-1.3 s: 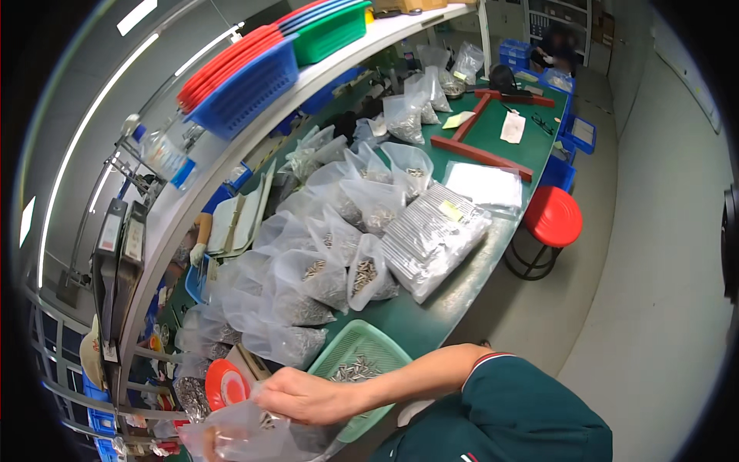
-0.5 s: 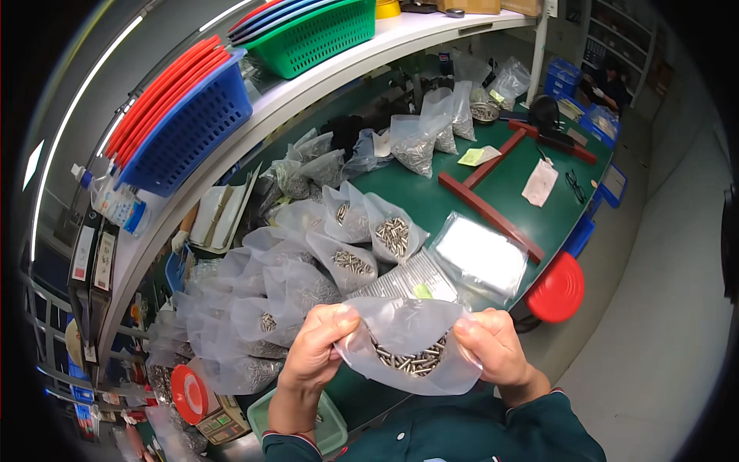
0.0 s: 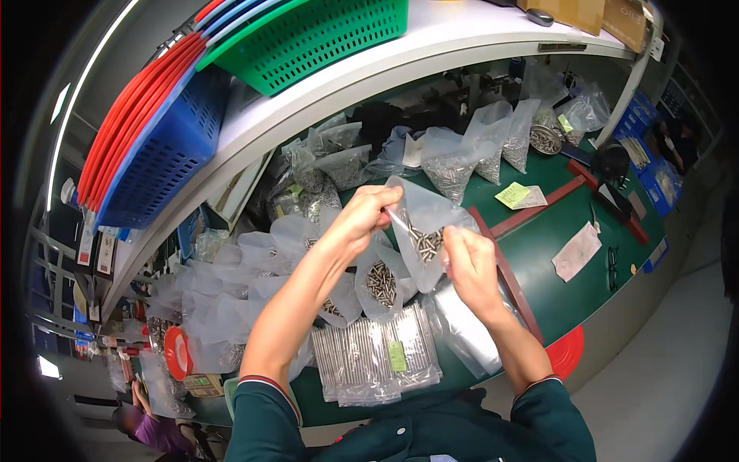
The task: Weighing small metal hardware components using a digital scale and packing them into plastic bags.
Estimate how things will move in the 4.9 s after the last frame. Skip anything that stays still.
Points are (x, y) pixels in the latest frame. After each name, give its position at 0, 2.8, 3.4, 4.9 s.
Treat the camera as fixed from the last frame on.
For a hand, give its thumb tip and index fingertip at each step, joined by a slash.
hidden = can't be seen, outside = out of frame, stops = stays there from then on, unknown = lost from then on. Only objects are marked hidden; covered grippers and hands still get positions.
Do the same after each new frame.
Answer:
clear plastic bag of metal pins: (448, 165) outside (193, 461) (155, 361)
left hand: (400, 191)/(387, 208) outside (180, 457)/outside (144, 355)/(146, 351)
right hand: (446, 232)/(440, 261) outside outside (149, 368)/(148, 360)

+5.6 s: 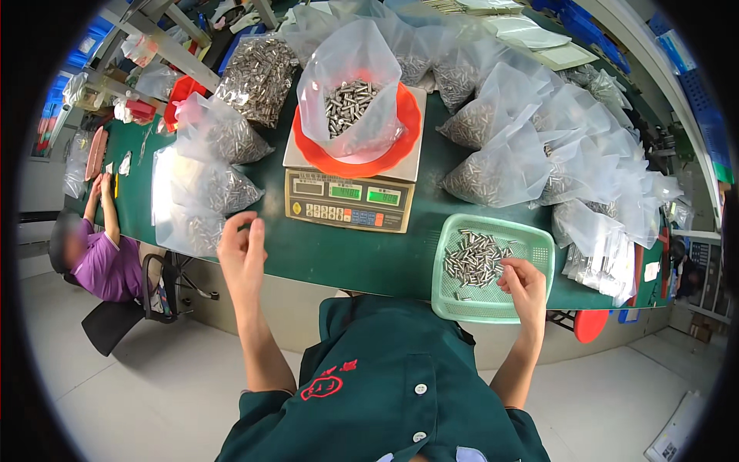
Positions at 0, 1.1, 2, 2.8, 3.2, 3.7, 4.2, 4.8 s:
handful of metal pins: hidden (483, 259) (494, 278) (362, 62) hidden hidden hidden hidden
left hand: (256, 220)/(253, 220) (404, 252)/(395, 250) (354, 239)/(348, 240) (285, 224)/(287, 227) (282, 223)/(285, 226) (295, 223)/(296, 226) (307, 224)/(307, 227) (328, 205)/(337, 212)
right hand: (504, 269)/(500, 264) (468, 274)/(493, 240) (497, 260)/(490, 265) (340, 36)/(334, 43) (310, 26)/(344, 37) (526, 108)/(488, 102) (542, 141)/(508, 127) (355, 77)/(354, 79)

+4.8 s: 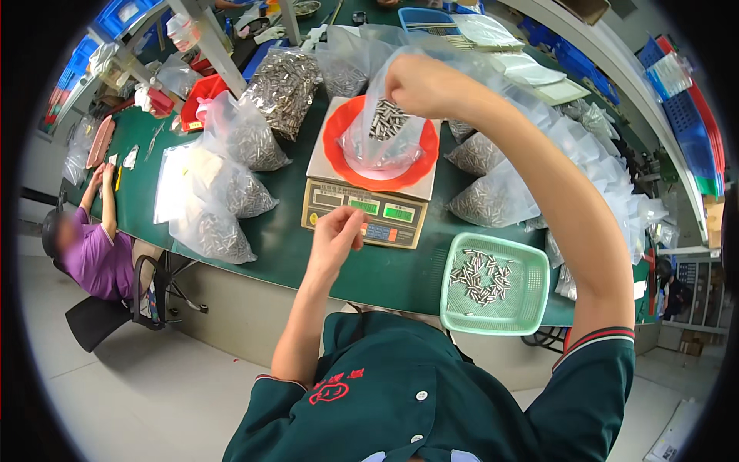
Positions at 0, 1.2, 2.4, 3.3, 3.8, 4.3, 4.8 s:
few metal pins: hidden hidden (414, 243) (414, 248) (420, 282) (451, 287) hidden
left hand: (356, 214)/(362, 223) (386, 192)/(403, 204) (407, 218)/(441, 217) (403, 225)/(437, 223) (425, 259)/(445, 268) (449, 260)/(476, 267) (437, 247)/(446, 236)
right hand: (399, 100)/(395, 102) (405, 95)/(399, 89) (443, 240)/(436, 238) (447, 238)/(434, 237) (432, 287)/(426, 275) (504, 294)/(502, 284) (541, 300)/(539, 295)

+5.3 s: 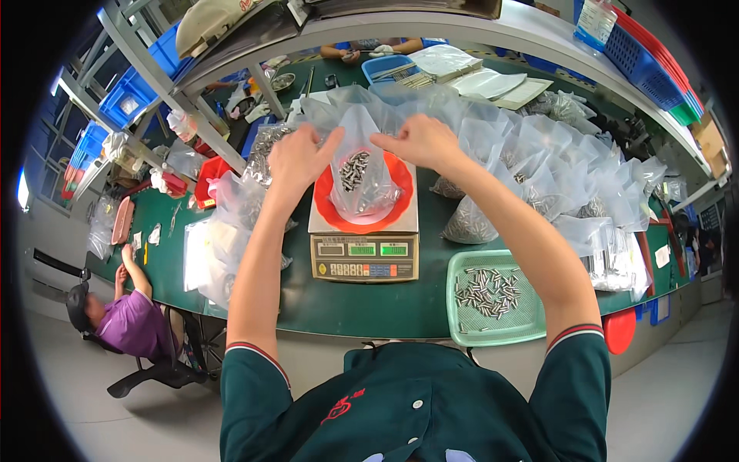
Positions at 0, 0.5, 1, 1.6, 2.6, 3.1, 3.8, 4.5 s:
clear plastic bag of metal pins: (361, 171) (360, 173) (408, 175) (658, 334) (674, 226) (643, 209) (653, 212) (653, 212)
left hand: (332, 138)/(309, 150) (314, 150)/(313, 162) (315, 133)/(321, 141) (650, 294)/(644, 311) (673, 226)/(672, 239) (641, 210)/(643, 221) (671, 193)/(670, 206) (640, 159)/(634, 152)
right hand: (379, 145)/(407, 150) (357, 152)/(369, 172) (452, 179)/(445, 212) (670, 347)/(655, 364) (676, 213)/(675, 226) (641, 196)/(640, 204) (649, 176)/(651, 169) (650, 183)/(650, 182)

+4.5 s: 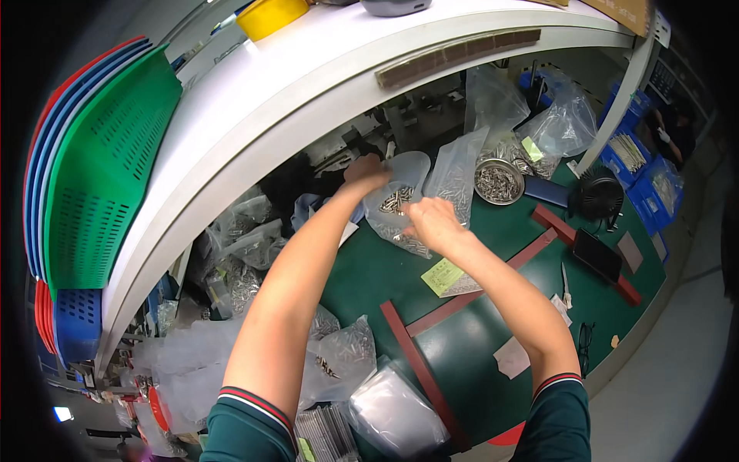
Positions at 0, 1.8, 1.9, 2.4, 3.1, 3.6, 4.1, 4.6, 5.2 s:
clear plastic bag of metal pins: (398, 208) outside outside outside (139, 408) (145, 406) stops
left hand: (391, 174)/(377, 170) outside outside outside (127, 408)/(132, 415) (135, 407)/(143, 413) (129, 402)/(137, 406) (124, 406)/(134, 408) (162, 444)/(167, 454)
right hand: (411, 229)/(415, 224) outside outside outside (131, 407)/(136, 407) (138, 414)/(140, 411) (138, 413)/(133, 405) (134, 414)/(128, 406) (204, 460)/(206, 457)

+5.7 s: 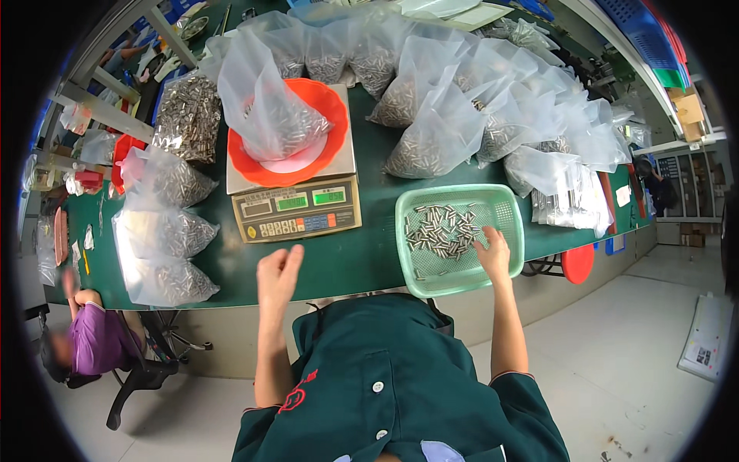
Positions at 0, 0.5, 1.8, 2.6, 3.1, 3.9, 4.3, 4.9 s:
handful of metal pins: hidden (431, 232) (444, 212) (261, 90) hidden hidden hidden hidden
left hand: (296, 248)/(286, 272) (404, 264)/(391, 269) (230, 79)/(212, 106) (217, 81)/(214, 94) (218, 244)/(228, 270) (390, 266)/(372, 271) (404, 263)/(385, 260) (400, 264)/(387, 263)
right hand: (475, 243)/(483, 231) (417, 249)/(431, 216) (418, 183)/(422, 199) (220, 48)/(243, 64) (461, 207)/(456, 197) (442, 258)/(444, 212) (416, 260)/(417, 213) (425, 259)/(424, 248)

